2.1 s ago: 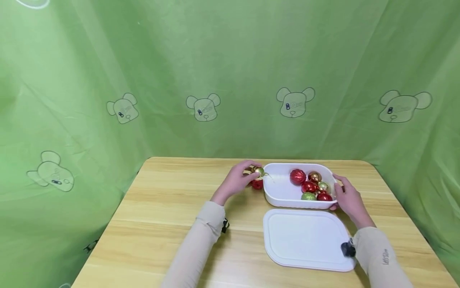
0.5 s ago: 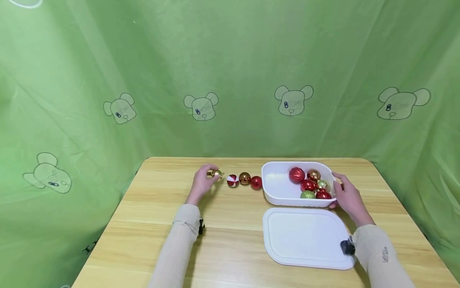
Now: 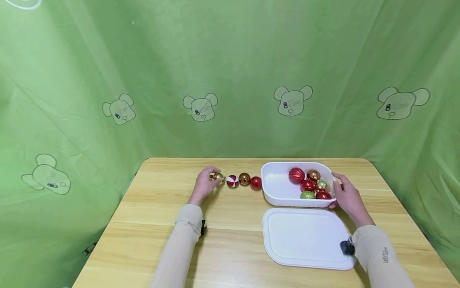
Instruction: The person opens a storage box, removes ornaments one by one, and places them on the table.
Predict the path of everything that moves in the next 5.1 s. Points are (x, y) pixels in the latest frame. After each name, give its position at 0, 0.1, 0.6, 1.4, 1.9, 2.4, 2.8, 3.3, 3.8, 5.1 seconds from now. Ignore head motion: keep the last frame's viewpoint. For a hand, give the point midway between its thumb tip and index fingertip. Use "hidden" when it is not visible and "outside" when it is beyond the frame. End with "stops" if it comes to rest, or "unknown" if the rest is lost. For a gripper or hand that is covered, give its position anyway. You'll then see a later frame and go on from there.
green glitter ball ornament: (308, 196) (308, 196) (308, 196) (308, 196) (308, 196) (308, 196) (308, 196) (304, 193) (301, 190) (276, 177)
large red textured ball ornament: (296, 175) (296, 175) (296, 175) (296, 175) (296, 175) (296, 175) (296, 175) (293, 176) (287, 179) (287, 179)
left hand: (232, 175) (233, 175) (234, 176) (233, 176) (243, 167) (289, 175) (314, 187) (324, 193) (319, 194) (293, 178)

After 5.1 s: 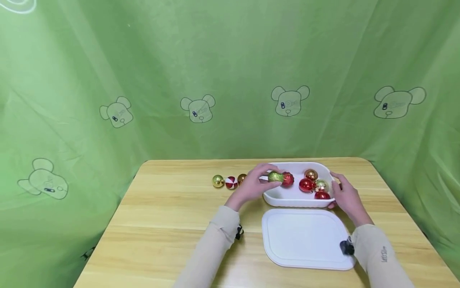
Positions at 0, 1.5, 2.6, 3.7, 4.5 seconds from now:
green glitter ball ornament: (275, 178) (212, 173) (203, 178) (205, 181) (205, 181)
left hand: (292, 178) (225, 169) (216, 174) (219, 177) (217, 177)

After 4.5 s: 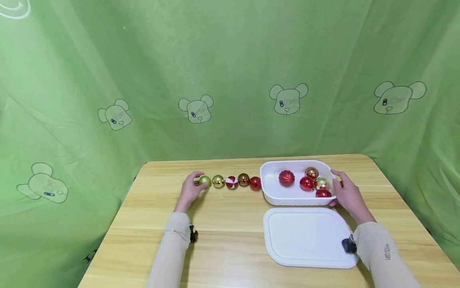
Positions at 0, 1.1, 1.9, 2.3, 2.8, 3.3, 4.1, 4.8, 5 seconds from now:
large red textured ball ornament: (286, 178) (286, 178) (288, 183) (290, 180) (278, 170) (264, 166) (247, 171) (244, 178) (244, 181)
left hand: (217, 178) (293, 169) (303, 182) (306, 178) (293, 167) (277, 162) (258, 164) (258, 175) (258, 178)

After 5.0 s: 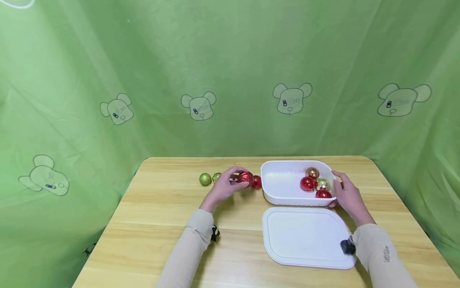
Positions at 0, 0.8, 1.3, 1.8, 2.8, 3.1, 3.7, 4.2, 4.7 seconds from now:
large red textured ball ornament: (245, 179) (248, 186) (251, 191) stops
left hand: (259, 177) (262, 184) (265, 187) (266, 189) (265, 185) (270, 177) (305, 177) (322, 182) (321, 185)

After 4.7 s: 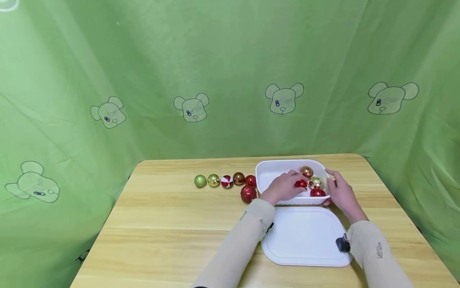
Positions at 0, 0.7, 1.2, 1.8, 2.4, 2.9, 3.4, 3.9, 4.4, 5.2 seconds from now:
shiny red ball ornament: (300, 185) (297, 186) (298, 181) (278, 169) (250, 168) (236, 172) (230, 178) (230, 186) (231, 188) (233, 192)
left hand: (315, 184) (313, 187) (312, 180) (291, 169) (263, 166) (251, 169) (246, 176) (246, 184) (248, 188) (249, 192)

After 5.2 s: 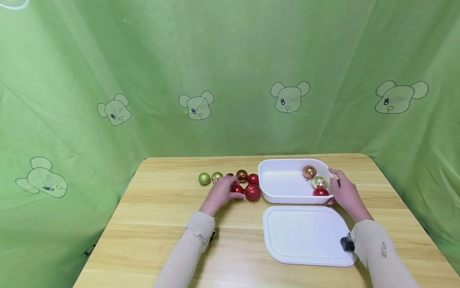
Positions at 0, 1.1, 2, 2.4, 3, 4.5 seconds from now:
shiny red ball ornament: (321, 193) (321, 193) (321, 193) (321, 193) (317, 190) (308, 182)
left hand: (253, 190) (254, 180) (314, 185) (330, 188) (332, 191) (325, 179)

